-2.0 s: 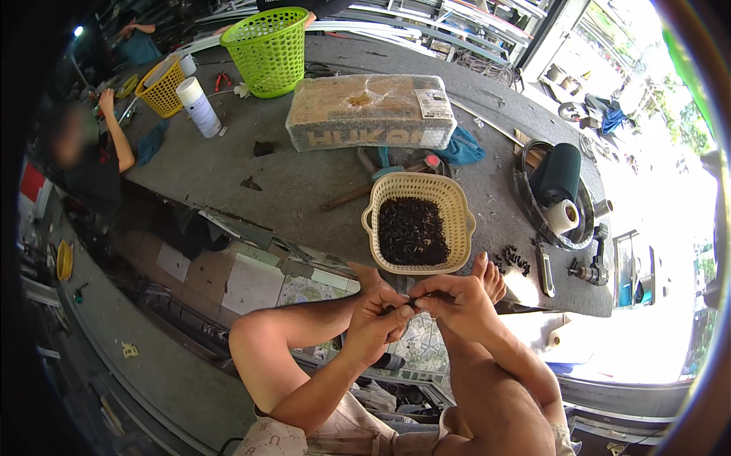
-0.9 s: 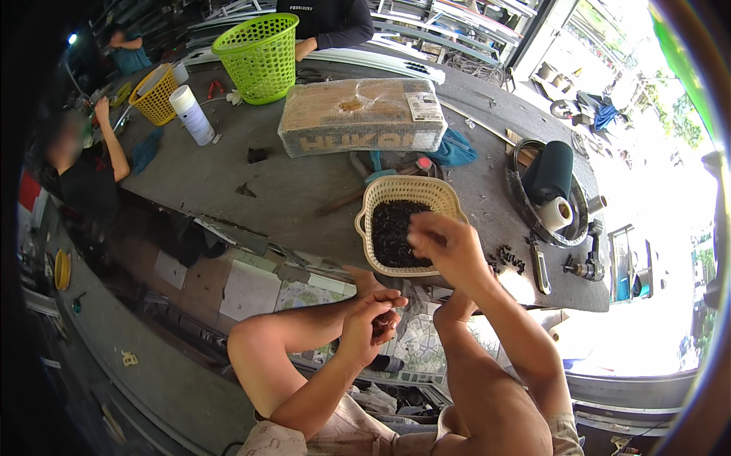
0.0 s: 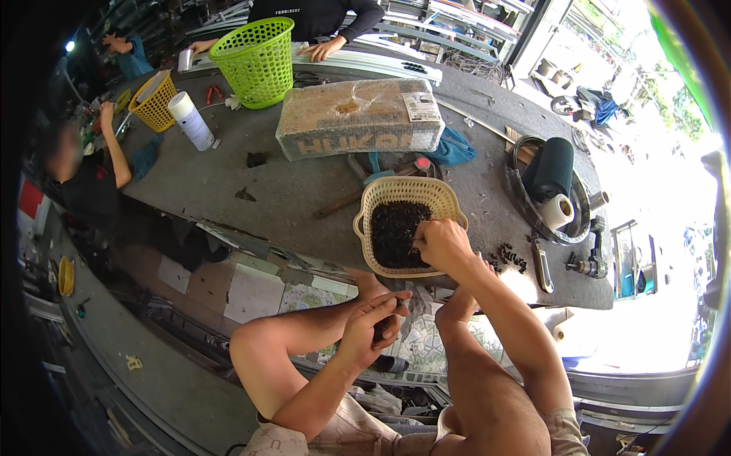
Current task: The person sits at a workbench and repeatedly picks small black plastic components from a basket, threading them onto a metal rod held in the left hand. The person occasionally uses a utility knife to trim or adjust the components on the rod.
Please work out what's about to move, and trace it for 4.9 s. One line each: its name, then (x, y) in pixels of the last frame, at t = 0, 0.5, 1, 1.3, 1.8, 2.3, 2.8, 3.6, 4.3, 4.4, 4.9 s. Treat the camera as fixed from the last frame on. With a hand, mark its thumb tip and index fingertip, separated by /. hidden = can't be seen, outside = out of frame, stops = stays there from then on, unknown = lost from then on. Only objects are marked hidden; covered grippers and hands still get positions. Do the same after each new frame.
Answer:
thin metal rod with black plastic components: (396, 306) (396, 304) (400, 302) (399, 302) (402, 304) (411, 300) (407, 299) (471, 305) (485, 284) stops
utility knife: (543, 267) (543, 267) (543, 267) (543, 267) (543, 267) (543, 267) (543, 267) (543, 267) (497, 311) stops
left hand: (390, 301)/(403, 295) (392, 306)/(395, 297) (396, 308)/(399, 296) (391, 308)/(398, 295) (395, 307)/(402, 299) (408, 306)/(412, 299) (398, 302)/(403, 293) (470, 311)/(466, 307) (484, 281)/(485, 275) stops
right hand: (420, 244)/(421, 238) (416, 278)/(416, 267) (411, 294)/(407, 287) (414, 296)/(409, 289) (415, 304)/(411, 294) (424, 299)/(417, 293) (425, 286)/(426, 276) (530, 270)/(548, 260) (485, 325)/(493, 316) (483, 324)/(493, 313) (486, 322)/(497, 311)

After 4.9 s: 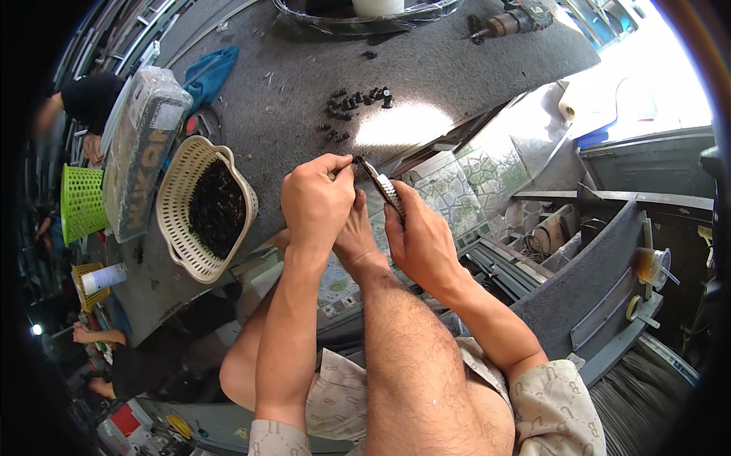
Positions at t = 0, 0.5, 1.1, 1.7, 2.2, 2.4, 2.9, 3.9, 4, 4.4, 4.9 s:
thin metal rod with black plastic components: (352, 162) (352, 161) (348, 167) (293, 307) (284, 306) (286, 293) (279, 299) (267, 276) (264, 279) (267, 286) (276, 297)
utility knife: (384, 187) (377, 184) (434, 129) (447, 93) stops
left hand: (349, 166)/(347, 160) (349, 165)/(348, 160) (346, 175)/(344, 165) (285, 312)/(294, 305) (283, 309)/(282, 302) (287, 296)/(288, 289) (272, 300)/(278, 293) (267, 283)/(272, 272) (263, 287)/(269, 277) (269, 292)/(275, 282) (277, 305)/(274, 287)
right hand: (390, 212)/(396, 185) (384, 215)/(394, 187) (431, 147)/(442, 128) (288, 224)/(281, 214) (268, 187)/(271, 182) (269, 185)/(264, 182) (231, 185)/(226, 185) (264, 267)/(261, 264) (263, 272)/(259, 267) (264, 285)/(257, 278) (268, 298)/(259, 295)

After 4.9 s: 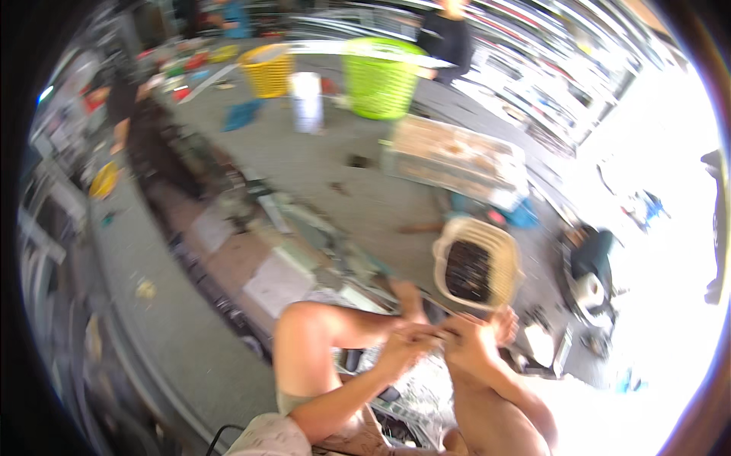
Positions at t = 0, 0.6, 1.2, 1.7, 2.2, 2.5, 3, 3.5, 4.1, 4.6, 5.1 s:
thin metal rod with black plastic components: (437, 336) (415, 332) (419, 334) (420, 334) (420, 327) (422, 329) (421, 329) (424, 330) (409, 340) (420, 346) (420, 338)
left hand: (436, 341)/(440, 331) (416, 332)/(419, 330) (414, 333)/(424, 331) (418, 333)/(426, 327) (414, 330)/(422, 326) (415, 334)/(421, 328) (418, 336)/(423, 331) (423, 335)/(426, 332) (408, 332)/(418, 331) (419, 337)/(424, 343) (416, 326)/(426, 331)
right hand: (448, 335)/(442, 327) (473, 291)/(478, 288) (473, 293)/(480, 290) (480, 282)/(480, 276) (430, 324)/(430, 318) (430, 326)/(430, 321) (429, 331)/(428, 324) (432, 331)/(431, 324) (478, 278)/(484, 259) (485, 292)/(484, 291) (479, 286)/(483, 282)

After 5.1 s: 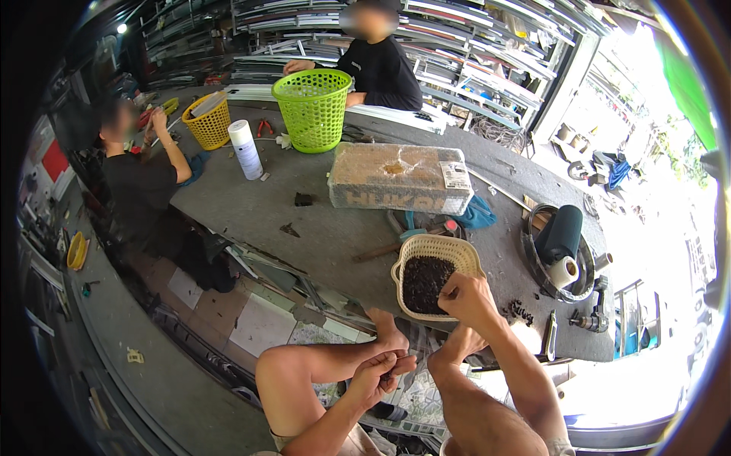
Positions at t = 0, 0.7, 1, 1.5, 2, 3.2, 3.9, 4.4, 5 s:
right hand: (444, 299)/(448, 294) (410, 344)/(408, 338) (409, 344)/(408, 337) (409, 346)/(406, 339) (408, 347)/(405, 342) (409, 344)/(405, 341) (442, 305)/(445, 302) (444, 299)/(448, 295) (398, 341)/(394, 326)

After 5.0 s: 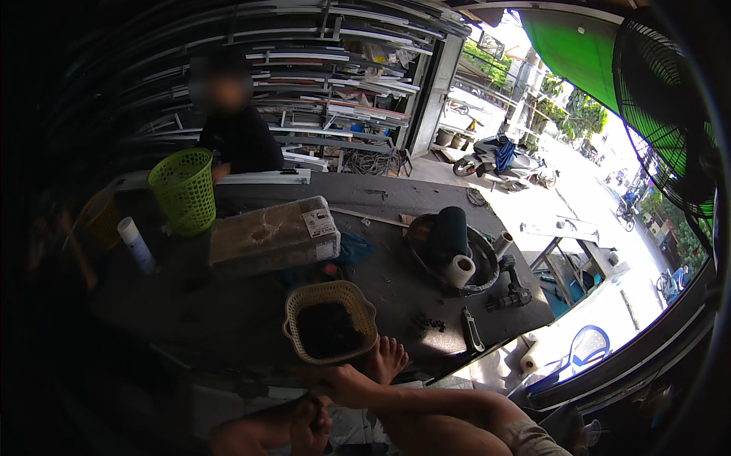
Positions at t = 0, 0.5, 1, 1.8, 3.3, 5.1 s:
thin metal rod with black plastic components: (318, 404) (318, 406) (324, 406) (316, 405) (332, 408) (333, 398)
left hand: (312, 403)/(316, 399) (315, 407)/(319, 406) (321, 409)/(326, 400) (311, 405)/(321, 401) (327, 407)/(336, 399) (330, 402)/(335, 399)
right hand: (314, 389)/(305, 378) (321, 398)/(316, 393) (325, 401)/(318, 397) (322, 386)/(311, 375) (356, 338)/(354, 334) (331, 398)/(325, 394)

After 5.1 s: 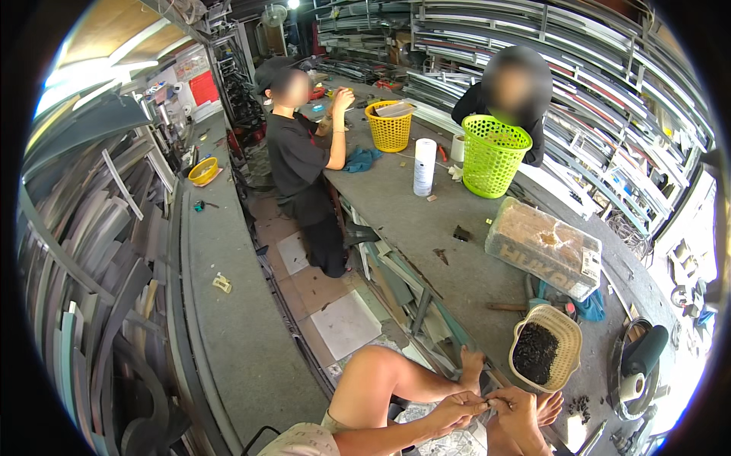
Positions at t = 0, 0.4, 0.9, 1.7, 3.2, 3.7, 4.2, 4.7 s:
thin metal rod with black plastic components: (485, 402) (479, 406) (473, 402) (470, 401) (479, 401) stops
left hand: (481, 403)/(485, 404) (475, 407)/(474, 408) (473, 402)/(471, 401) (472, 405)/(473, 399) (476, 406)/(480, 402) (478, 408)/(476, 405) (479, 409)/(475, 408) (482, 411)/(485, 406)
right hand: (491, 402)/(492, 396) (488, 407)/(487, 398) (479, 404)/(480, 398) (515, 386)/(516, 378) (491, 399)/(491, 392) (489, 403)/(488, 397) (487, 406)/(488, 400) (489, 409)/(486, 399)

